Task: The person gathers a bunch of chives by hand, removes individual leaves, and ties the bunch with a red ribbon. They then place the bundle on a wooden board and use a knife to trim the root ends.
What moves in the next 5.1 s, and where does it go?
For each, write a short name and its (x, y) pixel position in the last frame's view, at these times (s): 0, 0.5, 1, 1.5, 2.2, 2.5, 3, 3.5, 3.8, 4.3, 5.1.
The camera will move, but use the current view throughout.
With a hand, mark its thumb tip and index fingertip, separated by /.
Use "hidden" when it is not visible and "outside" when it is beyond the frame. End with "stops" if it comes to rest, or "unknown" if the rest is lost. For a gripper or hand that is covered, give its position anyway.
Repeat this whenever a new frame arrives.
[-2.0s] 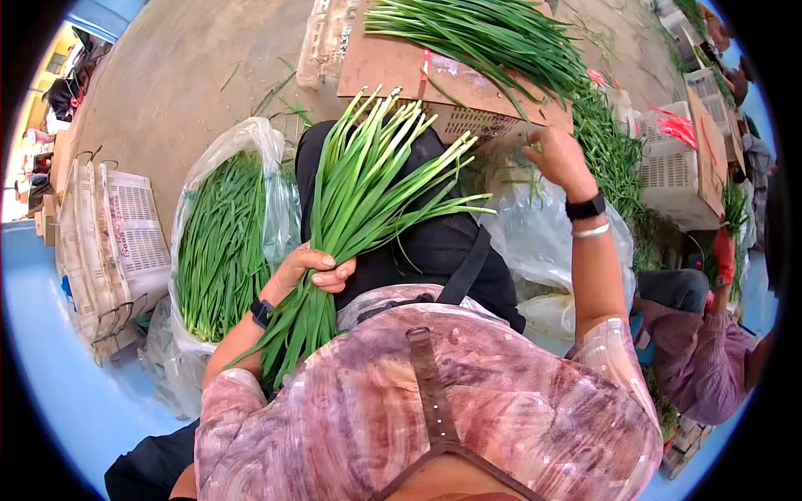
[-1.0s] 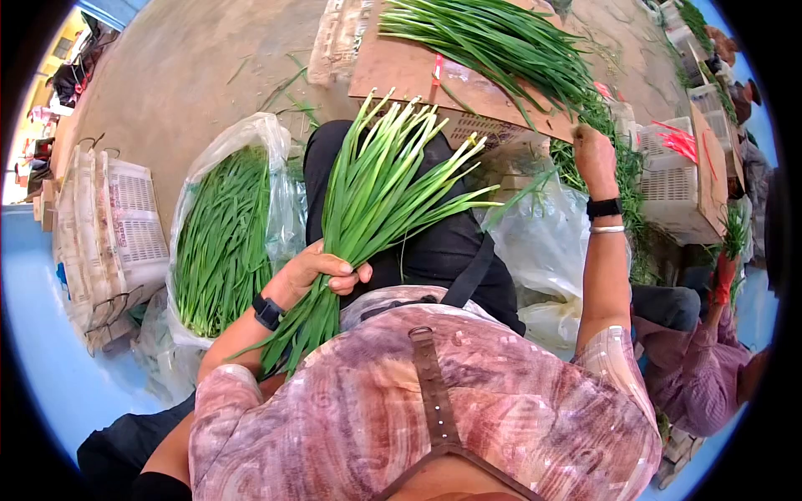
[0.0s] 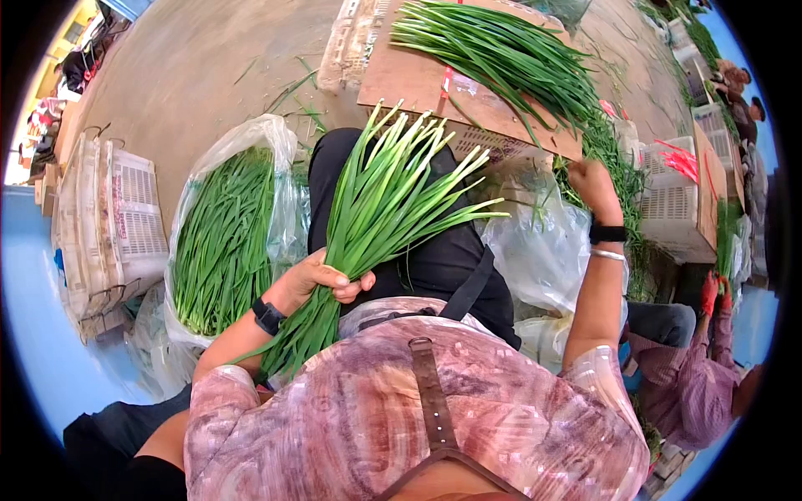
bunch of green chives: (363, 228) (361, 233) (371, 236) (368, 233) (372, 234) (374, 233) (377, 230) (375, 230) (372, 236) (370, 239) (356, 272)
single chive leaf: hidden hidden hidden hidden (479, 124) (488, 132) (545, 111) hidden hidden hidden hidden
left hand: (345, 280)/(372, 260) (352, 290)/(373, 264) (359, 287)/(376, 260) (358, 288)/(378, 252) (359, 283)/(379, 259) (360, 284)/(381, 255) (359, 283)/(376, 264) (358, 281)/(377, 261) (361, 288)/(378, 260) (363, 293)/(380, 265) (372, 291)/(387, 284)
right hand: (569, 172)/(571, 170) (452, 163)/(425, 158) (443, 172)/(448, 158) (417, 167)/(430, 146) (529, 108)/(527, 110) (509, 127)/(508, 132) (629, 96)/(624, 98) (580, 123)/(577, 109) (423, 155)/(428, 130) (420, 151)/(426, 113) (371, 246)/(355, 230)

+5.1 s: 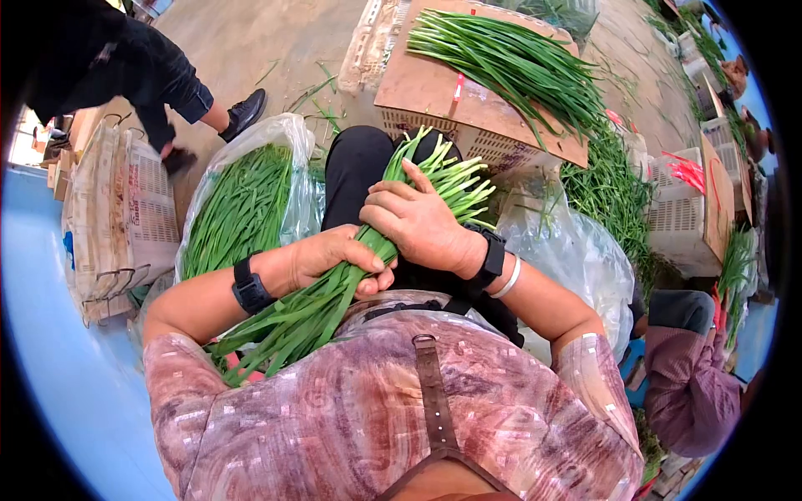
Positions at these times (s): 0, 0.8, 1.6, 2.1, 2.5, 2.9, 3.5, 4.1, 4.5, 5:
bunch of green chives: (366, 250) (521, 79) (476, 49) (478, 62) (472, 57) (547, 65) (548, 148) (563, 137) (569, 142) (633, 129)
single chive leaf: hidden hidden hidden hidden hidden hidden (493, 144) (520, 125) (483, 127) (489, 152)
left hand: (381, 266)/(395, 263) (446, 125)/(507, 145) (491, 97)/(502, 96) (492, 111)/(507, 108) (489, 107)/(497, 111) (524, 135)/(537, 112) (529, 217)/(523, 217) (511, 174)/(510, 169) (518, 168)/(516, 167) (511, 159)/(504, 111)
right hand: (382, 229)/(368, 212) (529, 44)/(518, 33) (538, 41)/(528, 58) (525, 100)/(533, 91) (514, 110)/(517, 101) (478, 176)/(470, 142) (540, 165)/(511, 152) (530, 153)/(524, 147) (546, 147)/(538, 143) (598, 133)/(597, 124)

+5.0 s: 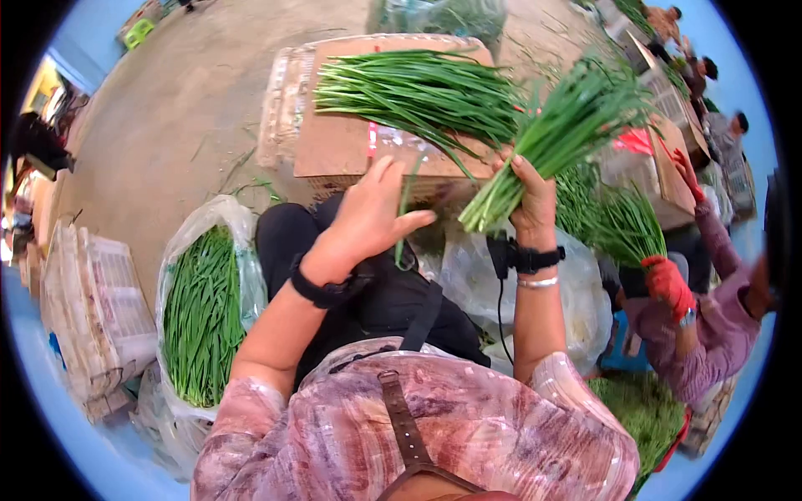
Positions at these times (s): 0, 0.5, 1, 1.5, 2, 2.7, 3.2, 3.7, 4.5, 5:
bunch of green chives: (554, 140) (466, 146) (418, 196) (384, 131) (393, 122) (524, 160) (408, 241) (399, 30) (365, 53) (348, 85)
left hand: (426, 214)/(410, 167) (448, 264)/(443, 252) (424, 276)/(422, 269) (428, 183)/(427, 198) (441, 177)/(451, 181) (443, 244)/(460, 235) (359, 293)/(351, 299) (316, 57)/(347, 75) (374, 104)/(378, 112) (330, 110)/(334, 122)
right hand: (514, 157)/(514, 145) (437, 186)/(443, 167) (403, 210)/(403, 193) (431, 168)/(427, 186) (429, 184)/(433, 172) (395, 285)/(372, 179) (371, 278)/(348, 227) (434, 48)/(428, 35) (378, 67)/(376, 55) (366, 86)/(364, 50)

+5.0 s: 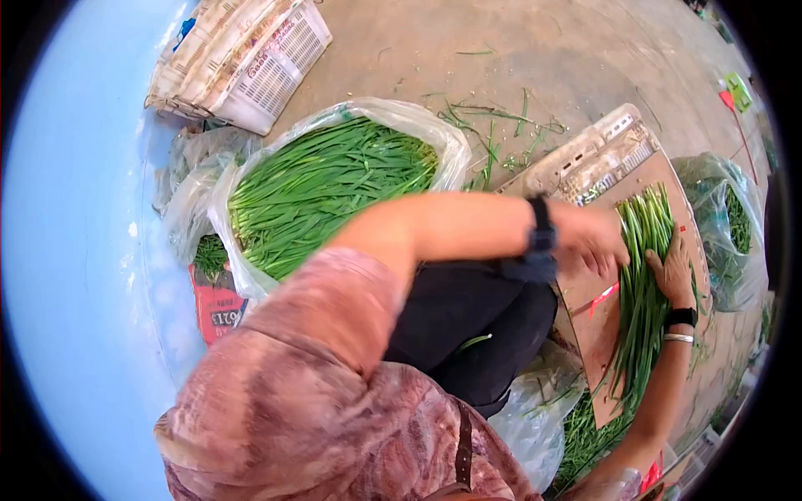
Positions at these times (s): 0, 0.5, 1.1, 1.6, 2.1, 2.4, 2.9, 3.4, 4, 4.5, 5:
bunch of green chives: hidden hidden hidden hidden (401, 205) (371, 192) (368, 205) (382, 220) (381, 235) stops
few loose chive leaves: hidden hidden hidden hidden hidden hidden hidden hidden (240, 175) (377, 216) (223, 140)
left hand: (626, 263)/(613, 269) (415, 201)/(393, 187) (407, 207)/(405, 202) (422, 220)/(411, 197) (404, 195)/(406, 177) (376, 184)/(381, 169) (382, 227)/(390, 186) (348, 255)/(359, 230) (256, 168)/(266, 171) (366, 227)/(372, 213) (198, 131)/(214, 112)
right hand: (649, 254)/(680, 225) (670, 251)/(695, 227) (655, 256)/(670, 236) (629, 240)/(639, 217) (634, 266)/(640, 249) (569, 239)/(575, 217) (359, 167)/(366, 155) (408, 168)/(403, 166) (433, 168)/(433, 170) (422, 173)/(422, 174) (421, 174)/(423, 174)

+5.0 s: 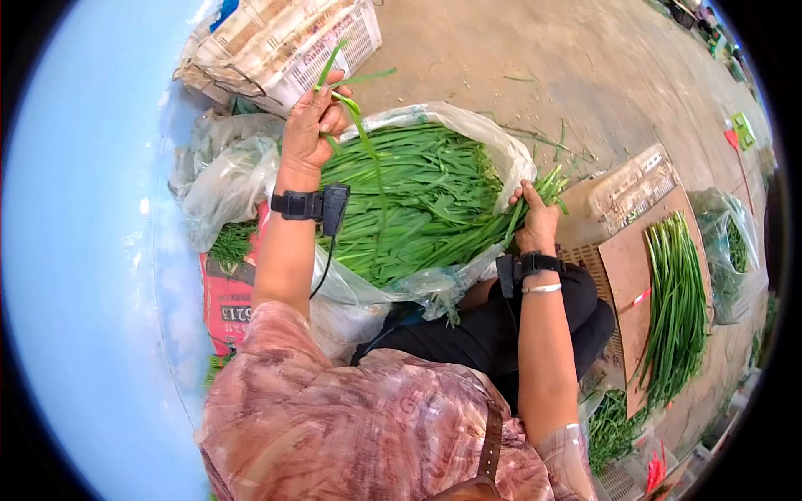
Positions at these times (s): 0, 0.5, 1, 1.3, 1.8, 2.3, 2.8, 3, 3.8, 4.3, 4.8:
bunch of green chives: (482, 235) (479, 371) (626, 478) (644, 500) (647, 430) (602, 387) (584, 389) (586, 395) (584, 406) (582, 410) (582, 421)
few loose chive leaves: (351, 106) (648, 247) (668, 414) hidden hidden hidden hidden hidden hidden hidden hidden
left hand: (326, 88)/(343, 75) (700, 252)/(692, 245) (694, 414)/(688, 414) (686, 422)/(685, 402) (611, 463)/(630, 444) (567, 416)/(573, 402) (561, 403)/(557, 394) (563, 411)/(555, 403) (571, 419)/(565, 408) (558, 426)/(552, 414) (563, 430)/(567, 412)
right hand: (525, 183)/(524, 183) (448, 384)/(453, 371) unknown

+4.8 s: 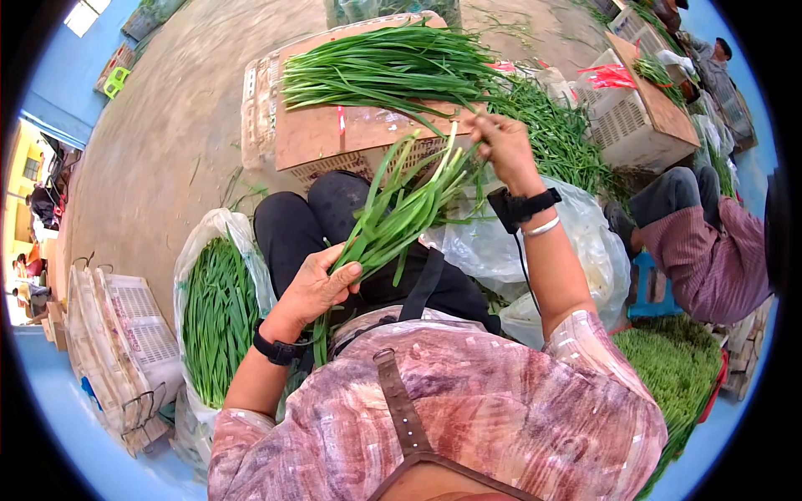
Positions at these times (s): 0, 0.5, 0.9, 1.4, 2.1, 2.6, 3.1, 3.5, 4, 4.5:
bunch of green chives: (380, 232) (382, 235) (392, 242) (398, 239) (361, 220) (367, 218) (363, 218) (364, 214) (355, 218) (350, 213)
single chive leaf: hidden hidden (417, 156) (464, 208) (520, 214) hidden hidden hidden hidden hidden
left hand: (363, 265)/(370, 247) (371, 270)/(374, 253) (379, 273)/(381, 247) (379, 281)/(383, 243) (319, 248)/(354, 218) (327, 245)/(365, 220) (323, 246)/(354, 220) (326, 241)/(358, 215) (323, 244)/(346, 202) (316, 242)/(339, 201)
right hand: (477, 119)/(467, 121) (457, 154)/(460, 152) (449, 172)/(446, 168) (466, 144)/(461, 160) (525, 170)/(528, 175) (431, 169)/(433, 151) (499, 127)/(501, 125) (444, 193)/(448, 184) (437, 185)/(438, 178) (460, 193)/(455, 185)

